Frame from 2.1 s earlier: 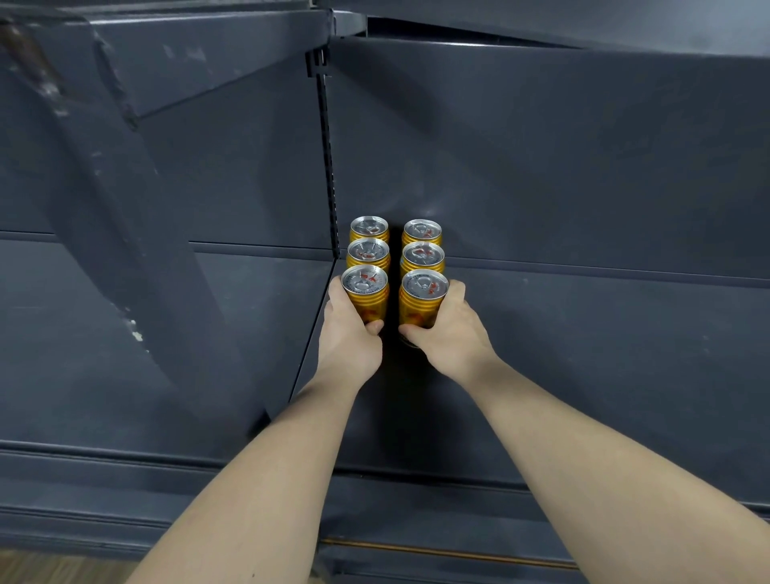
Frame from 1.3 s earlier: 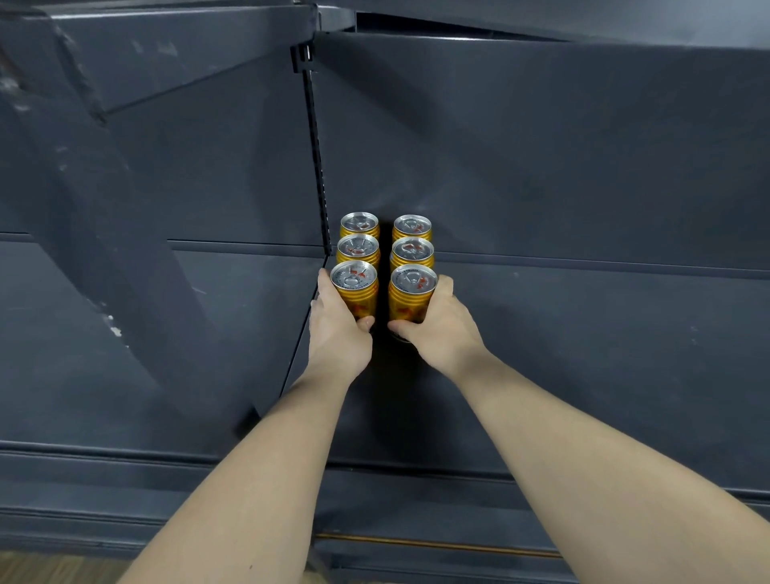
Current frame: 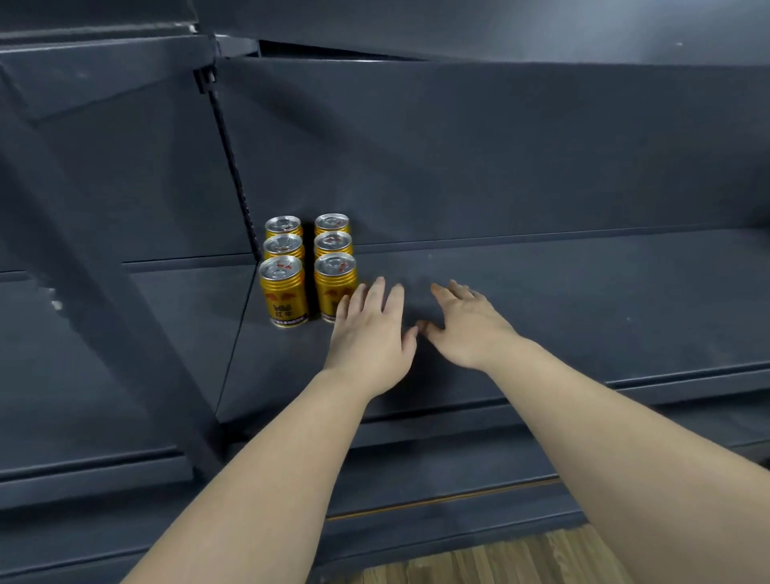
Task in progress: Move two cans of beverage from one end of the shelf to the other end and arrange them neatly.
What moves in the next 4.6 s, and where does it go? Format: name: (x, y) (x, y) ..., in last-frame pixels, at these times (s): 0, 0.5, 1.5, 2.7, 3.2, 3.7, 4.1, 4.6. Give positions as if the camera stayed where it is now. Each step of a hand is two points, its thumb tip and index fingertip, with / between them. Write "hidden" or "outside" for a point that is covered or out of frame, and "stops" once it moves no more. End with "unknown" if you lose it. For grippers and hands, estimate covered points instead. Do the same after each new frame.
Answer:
left hand: (416, 319)/(397, 275) (623, 350)/(595, 304) outside outside outside outside outside outside
right hand: (419, 319)/(434, 279) (643, 351)/(654, 325) outside outside outside outside outside outside

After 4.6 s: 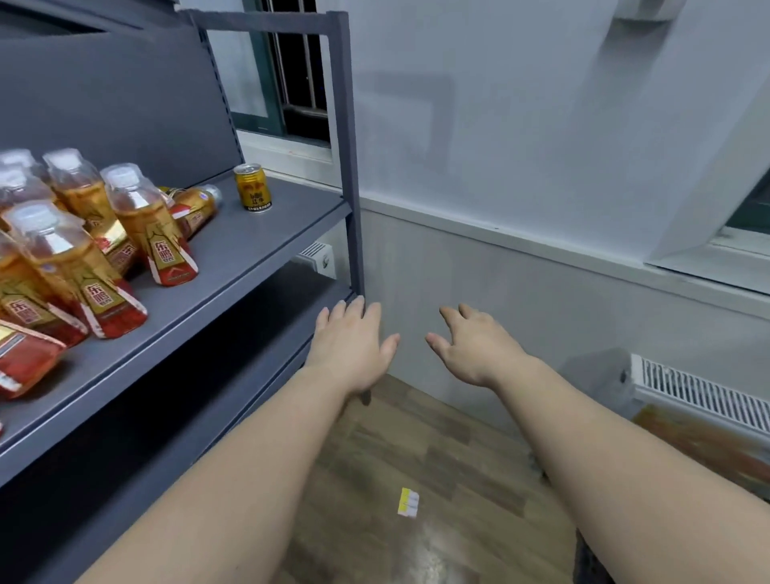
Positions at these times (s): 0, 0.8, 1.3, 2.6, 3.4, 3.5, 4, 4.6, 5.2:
gold beverage can: (167, 195) (167, 195) (167, 195) (149, 186) (157, 169) (160, 160) (194, 149) (227, 182) (231, 198)
left hand: (394, 333)/(374, 307) (279, 230)/(261, 218) (256, 205)/(231, 196) (178, 175)/(149, 187) (177, 179)/(155, 174) (179, 172)/(160, 166) (209, 158)/(183, 145) (240, 190)/(205, 170) (247, 208)/(199, 185)
right hand: (429, 331)/(443, 309) (302, 224)/(311, 203) (270, 200)/(276, 171) (243, 184)/(243, 158) (242, 185)/(243, 158) (242, 185)/(243, 158) (239, 186)/(241, 159) (248, 192)/(251, 164) (246, 195)/(248, 166)

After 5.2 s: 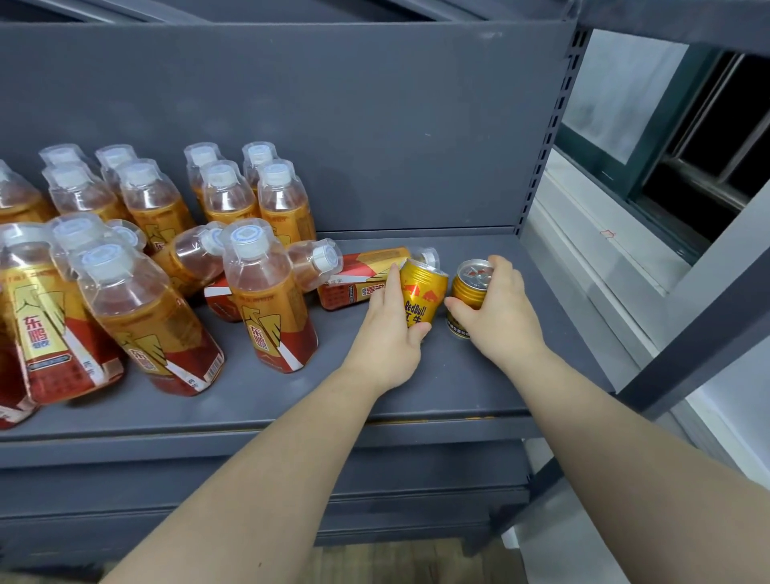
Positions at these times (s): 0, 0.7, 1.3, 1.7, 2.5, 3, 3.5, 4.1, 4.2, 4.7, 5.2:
gold beverage can: (420, 294) (410, 310) (375, 334) (254, 423) outside outside outside outside outside hidden outside
gold beverage can: (470, 294) (464, 301) (429, 325) (336, 398) outside outside outside outside outside outside outside
left hand: (427, 321)/(392, 258) (438, 327)/(389, 271) (408, 349)/(355, 289) (299, 434)/(244, 365) outside outside outside unknown
right hand: (447, 298)/(489, 256) (443, 302)/(479, 258) (401, 327)/(426, 279) (305, 402)/(336, 338) outside outside outside outside outside outside outside

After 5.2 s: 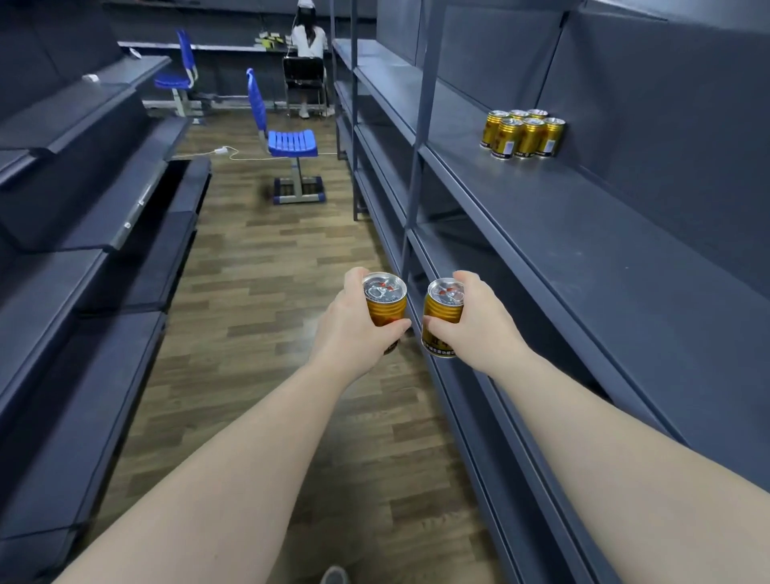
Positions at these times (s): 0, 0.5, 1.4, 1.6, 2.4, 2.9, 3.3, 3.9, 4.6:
gold beverage can: (385, 303) (368, 219) (384, 151) (390, 144) (438, 124) (461, 124) (471, 124) stops
gold beverage can: (443, 315) (418, 234) (419, 163) (423, 155) (466, 138) (481, 136) stops
left hand: (408, 319)/(371, 273) (384, 231)/(360, 199) (398, 160)/(381, 136) (402, 153)/(386, 131) (444, 132)/(439, 112) (467, 131)/(463, 110) (473, 130)/(477, 111) (468, 138)/(477, 112) (467, 138)/(476, 120)
right hand: (423, 319)/(453, 271) (401, 232)/(431, 199) (407, 160)/(429, 138) (411, 152)/(432, 132) (456, 134)/(480, 121) (469, 133)/(495, 122) (473, 132)/(501, 122) (468, 137)/(503, 122) (472, 139)/(504, 128)

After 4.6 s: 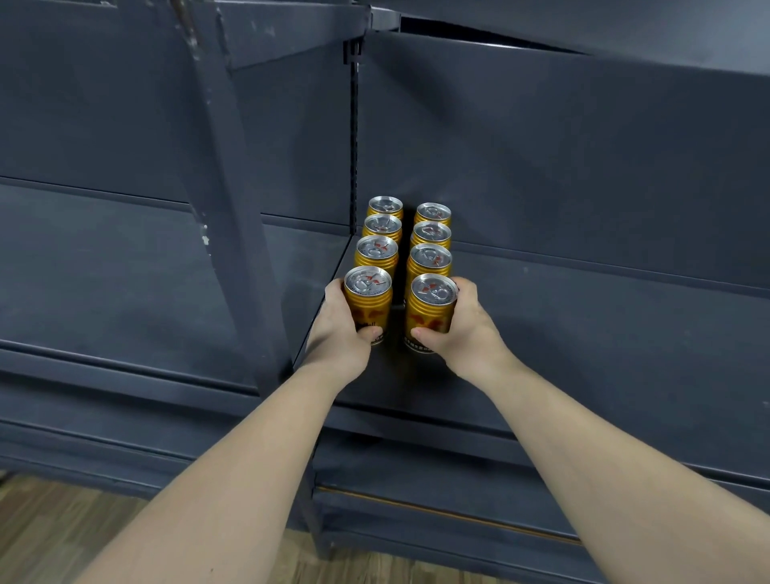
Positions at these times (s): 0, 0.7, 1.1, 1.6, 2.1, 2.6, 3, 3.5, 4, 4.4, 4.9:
right hand: (410, 328)/(442, 276) (403, 322)/(439, 280) (404, 322)/(439, 280) (403, 323)/(437, 280) (403, 324)/(437, 280) (406, 331)/(443, 276) (405, 329)/(440, 282) (406, 327)/(440, 282) (408, 334)/(446, 282) (416, 338)/(453, 285) (427, 337)/(454, 293)

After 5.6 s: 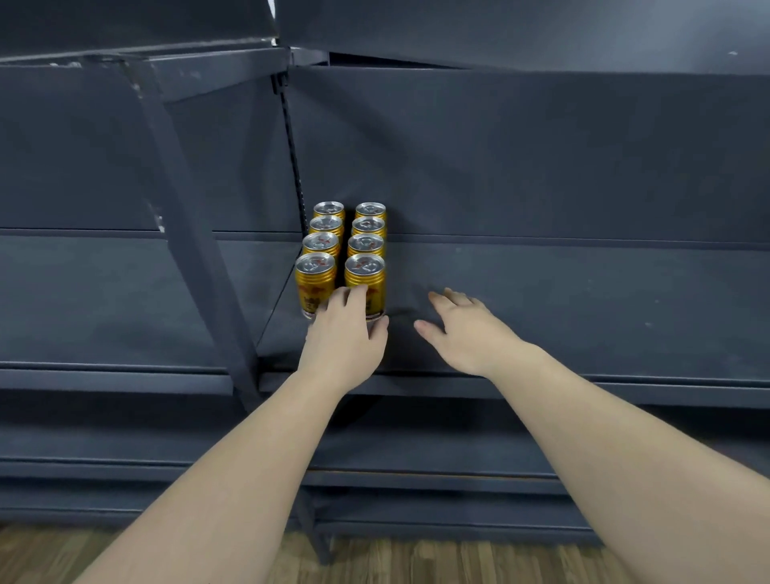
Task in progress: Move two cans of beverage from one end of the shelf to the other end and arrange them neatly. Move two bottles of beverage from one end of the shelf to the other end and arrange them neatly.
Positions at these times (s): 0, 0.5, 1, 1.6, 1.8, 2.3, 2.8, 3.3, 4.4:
left hand: (384, 316)/(369, 291) (548, 365)/(517, 325) (756, 430)/(705, 377) outside outside outside outside outside outside
right hand: (418, 317)/(430, 288) (592, 368)/(600, 336) outside outside outside outside outside outside outside

